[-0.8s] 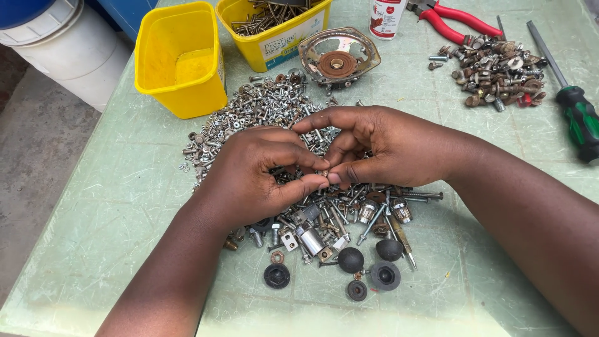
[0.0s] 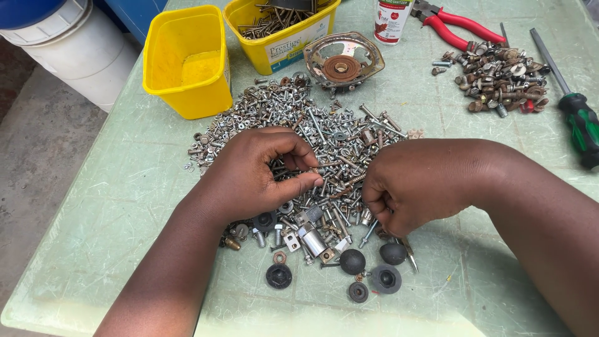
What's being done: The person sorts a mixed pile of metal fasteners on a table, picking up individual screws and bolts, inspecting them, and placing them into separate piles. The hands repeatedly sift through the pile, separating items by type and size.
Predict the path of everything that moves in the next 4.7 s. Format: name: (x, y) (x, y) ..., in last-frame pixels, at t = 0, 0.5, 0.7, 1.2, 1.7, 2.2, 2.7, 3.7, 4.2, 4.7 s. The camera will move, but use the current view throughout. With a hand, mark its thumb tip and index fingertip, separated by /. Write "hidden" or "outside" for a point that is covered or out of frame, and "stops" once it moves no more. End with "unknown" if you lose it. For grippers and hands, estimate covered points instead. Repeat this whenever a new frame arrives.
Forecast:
black metal ring clamp: hidden hidden hidden (353, 175) (390, 160) (431, 143) stops
dark rusty bolt: hidden hidden hidden hidden hidden hidden (330, 152) (343, 152) (341, 159) (337, 157)
left hand: (322, 180)/(314, 169) (323, 185)/(315, 174) (323, 186)/(315, 173) (323, 186)/(315, 174) (324, 188)/(315, 176) (306, 179)/(303, 169) (310, 168)/(309, 157) (317, 173)/(304, 158) (296, 180)/(287, 171) (286, 180)/(280, 173)
right hand: (402, 224)/(401, 229) (380, 181)/(378, 181) (365, 213)/(369, 191) (356, 186)/(357, 174) (342, 165)/(320, 154) (319, 192)/(315, 172) (329, 143)/(314, 133) (334, 164)/(312, 159) (340, 176)/(313, 169) (332, 173)/(311, 168)

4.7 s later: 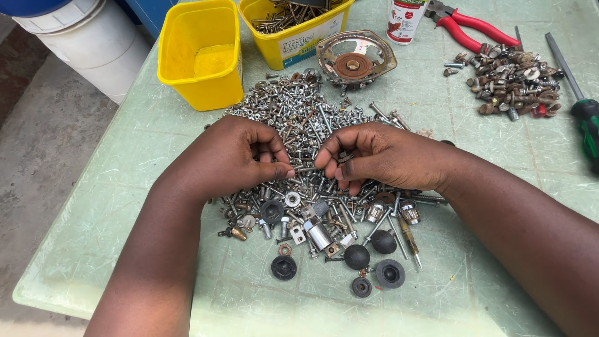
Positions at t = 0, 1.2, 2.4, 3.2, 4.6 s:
short silver hex bolt: (266, 229) (266, 229) (239, 234) hidden hidden
short silver hex bolt: (285, 227) (285, 227) (262, 231) (256, 208) hidden
left hand: (292, 178)/(286, 171) (277, 196)/(270, 185) (255, 235)/(248, 218) (241, 221)/(239, 216) (251, 162)/(265, 158)
right hand: (338, 173)/(317, 168) (345, 171)/(324, 169) (274, 217)/(273, 215) (271, 191)/(263, 185) (293, 269)/(291, 250)

